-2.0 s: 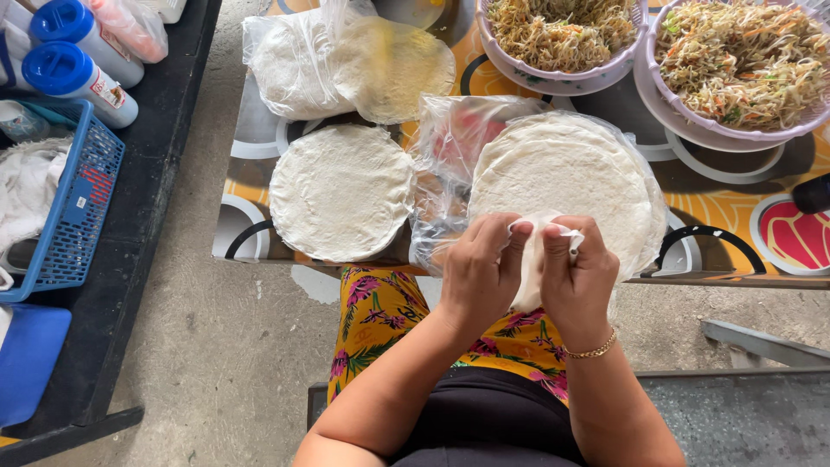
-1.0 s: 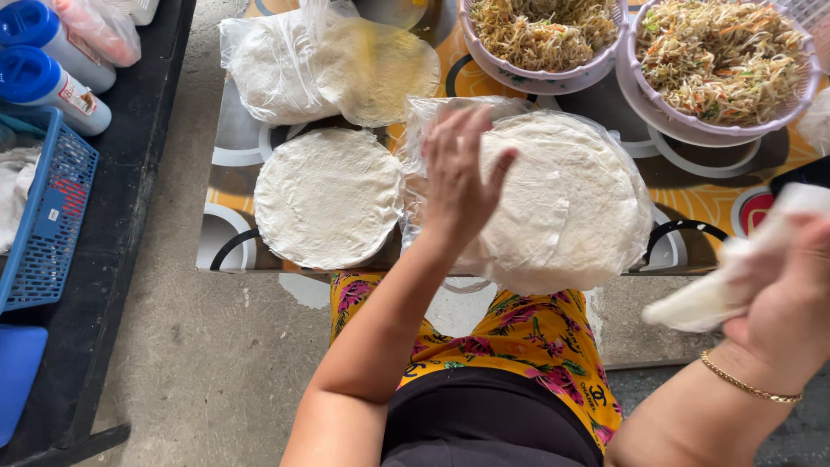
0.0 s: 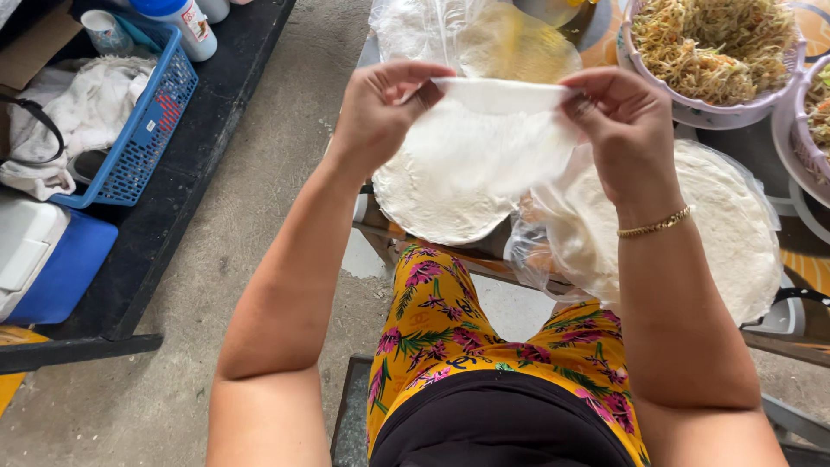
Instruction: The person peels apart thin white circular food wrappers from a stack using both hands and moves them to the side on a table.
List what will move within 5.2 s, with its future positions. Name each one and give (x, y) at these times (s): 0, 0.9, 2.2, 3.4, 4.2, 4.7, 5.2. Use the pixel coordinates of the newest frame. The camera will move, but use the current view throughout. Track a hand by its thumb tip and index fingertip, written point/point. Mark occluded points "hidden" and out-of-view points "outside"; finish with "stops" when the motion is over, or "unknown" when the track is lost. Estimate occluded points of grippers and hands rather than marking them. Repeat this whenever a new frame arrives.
thin white round wrapper: (490, 136) (449, 167) (449, 167) hidden hidden hidden hidden
thin white round wrapper: (590, 236) (590, 236) (602, 207) (451, 178) (443, 173) stops
stuck-together thin white round wrappers: (521, 49) (521, 49) (521, 49) (521, 49) (521, 62) (536, 69) (654, 239)
left hand: (447, 88)/(456, 74) (406, 211)/(396, 211) (579, 163)/(588, 128) (414, 127)/(412, 103) (492, 202)/(477, 159) (492, 188)/(472, 155) (570, 262)/(582, 253)
right hand: (565, 97)/(564, 84) (502, 248)/(507, 243) (629, 149)/(636, 139) (506, 147)/(508, 126) (483, 117)/(499, 92) (561, 36)/(544, 36) (712, 231)/(723, 210)

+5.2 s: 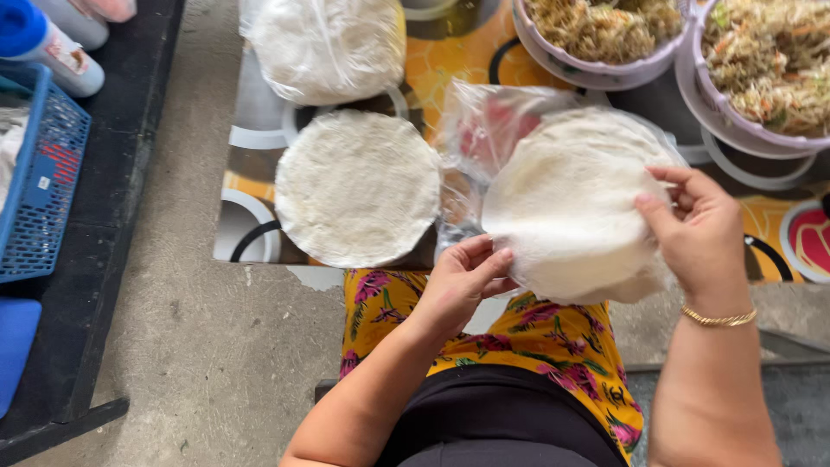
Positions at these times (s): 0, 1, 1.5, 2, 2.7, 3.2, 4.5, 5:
left hand: (506, 252)/(518, 239) (517, 278)/(513, 262) (558, 291)/(557, 268) (568, 286)/(569, 264) (577, 291)/(578, 272) (585, 291)/(584, 277) (574, 282)/(572, 277) (574, 275)/(569, 257)
right hand: (638, 196)/(646, 172) (555, 308)/(562, 284) (591, 292)/(583, 281) (597, 285)/(585, 280) (599, 288)/(593, 274) (604, 292)/(609, 268) (597, 281)/(603, 262) (602, 273)/(609, 260)

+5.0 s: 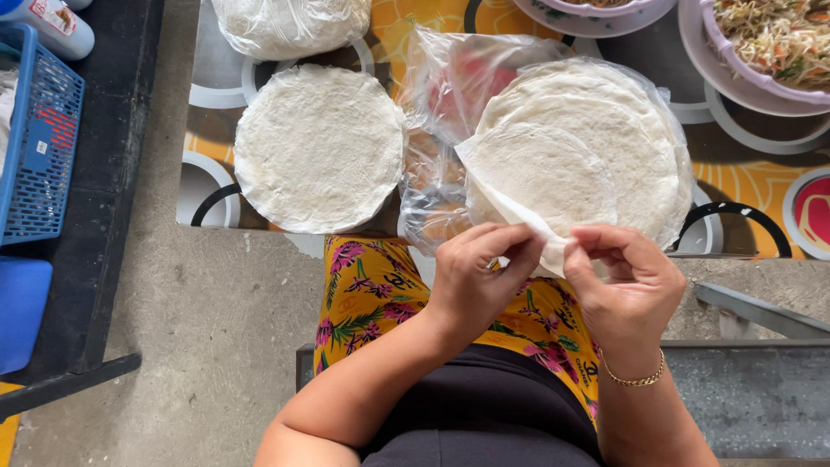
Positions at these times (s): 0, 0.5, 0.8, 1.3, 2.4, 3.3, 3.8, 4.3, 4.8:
stuck-together thin white round wrappers: (534, 195) (540, 189) (522, 183) (533, 194) (545, 207) (590, 195) (548, 168) (525, 171) (508, 182)
left hand: (539, 248)/(534, 230) (548, 230)/(552, 210) (549, 225)/(541, 200) (540, 232)/(546, 217) (556, 254)/(537, 243) (576, 188)/(573, 117) (461, 210)/(427, 155) (479, 224)/(432, 175) (484, 213)/(446, 160)
right hand: (573, 244)/(580, 231) (596, 211)/(600, 200) (553, 236)/(552, 225) (570, 221)/(574, 206) (581, 219)/(593, 193) (641, 235)/(657, 209) (511, 247)/(510, 234) (512, 220)/(514, 210) (500, 207)/(490, 185)

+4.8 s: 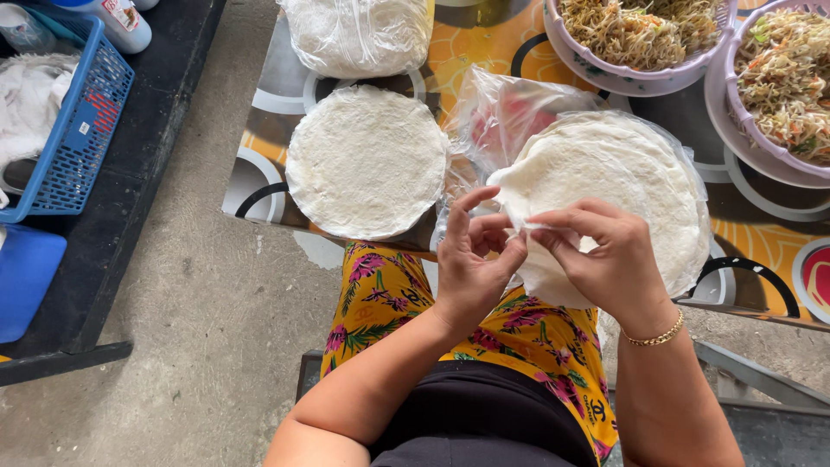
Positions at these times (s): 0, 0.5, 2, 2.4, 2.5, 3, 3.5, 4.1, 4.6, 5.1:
stuck-together thin white round wrappers: (551, 214) (551, 215) (538, 225) (540, 225) (537, 225) (536, 221) (545, 218) (557, 222) (558, 229) (562, 220)
left hand: (524, 240)/(495, 187) (525, 241)/(491, 175) (516, 226)/(527, 203) (528, 225)/(529, 199) (525, 221)/(530, 197) (524, 225)/(531, 203) (536, 218)/(536, 192) (536, 217)/(538, 197) (539, 219)/(543, 206) (560, 220)/(563, 192)
right hand: (540, 236)/(534, 214) (542, 220)/(541, 206) (545, 206)/(546, 192) (540, 216)/(541, 204) (545, 211)/(548, 201) (541, 215)/(548, 202) (548, 215)/(553, 204) (557, 217)/(550, 194) (581, 206)/(578, 196) (565, 224)/(574, 205)

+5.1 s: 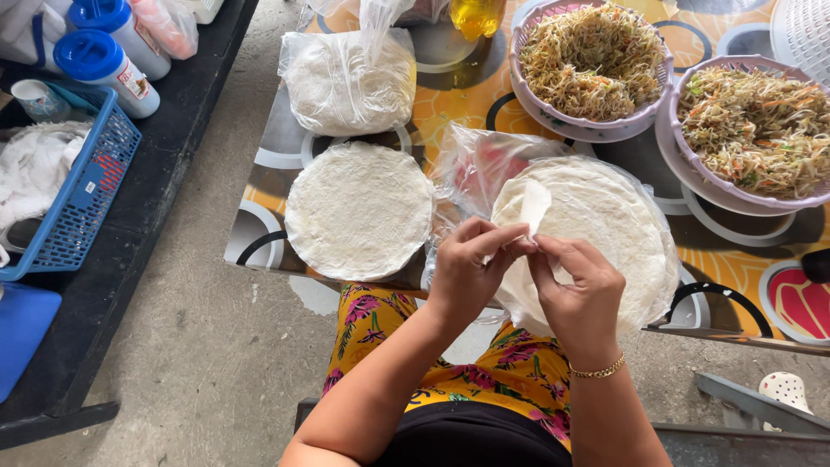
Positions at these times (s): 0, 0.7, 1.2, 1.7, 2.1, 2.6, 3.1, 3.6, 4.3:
left hand: (526, 246)/(527, 222) (529, 238)/(525, 222) (521, 254)/(540, 232) (526, 238)/(526, 225) (517, 224)/(514, 215) (535, 253)/(527, 221) (518, 236)/(519, 216) (530, 231)/(533, 223) (530, 227)/(526, 218)
right hand: (532, 251)/(538, 233) (544, 246)/(550, 238) (540, 254)/(542, 232) (535, 246)/(542, 233) (541, 243)/(543, 238) (533, 249)/(540, 232) (546, 250)/(550, 241) (544, 244)/(551, 230) (549, 250)/(557, 238)

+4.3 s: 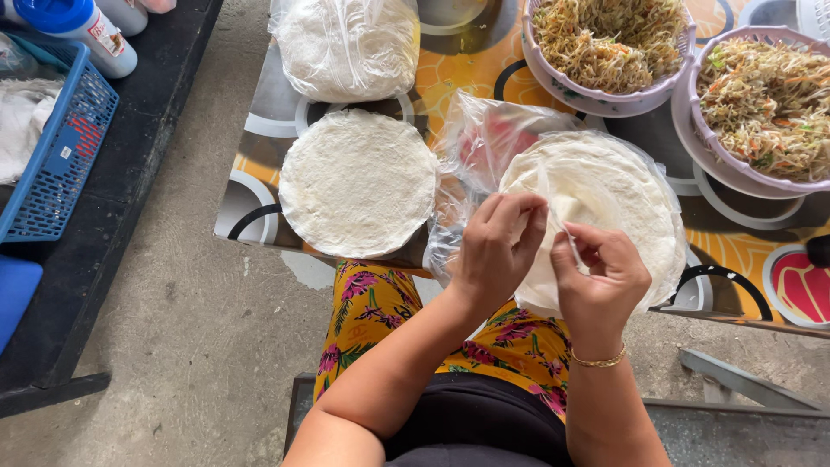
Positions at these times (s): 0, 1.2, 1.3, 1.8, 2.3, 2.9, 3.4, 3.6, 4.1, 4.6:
stuck-together thin white round wrappers: (550, 233) (553, 241) (556, 241) (557, 243) (556, 241) (562, 247) (553, 244) (553, 252) stops
left hand: (543, 212)/(539, 202) (553, 224)/(550, 215) (554, 230)/(553, 220) (563, 231)/(570, 208) (547, 213)/(546, 202) (545, 215)/(545, 212) (546, 217)/(553, 203) (533, 208)/(538, 198) (562, 236)/(570, 215) (557, 235)/(560, 220)
right hand: (559, 235)/(569, 223) (569, 235)/(579, 217) (570, 229)/(577, 215) (567, 227)/(573, 224) (575, 227)/(577, 228) (591, 217)/(597, 217) (579, 220)/(580, 213) (596, 218)/(591, 213) (566, 237)/(578, 218) (565, 239)/(575, 224)

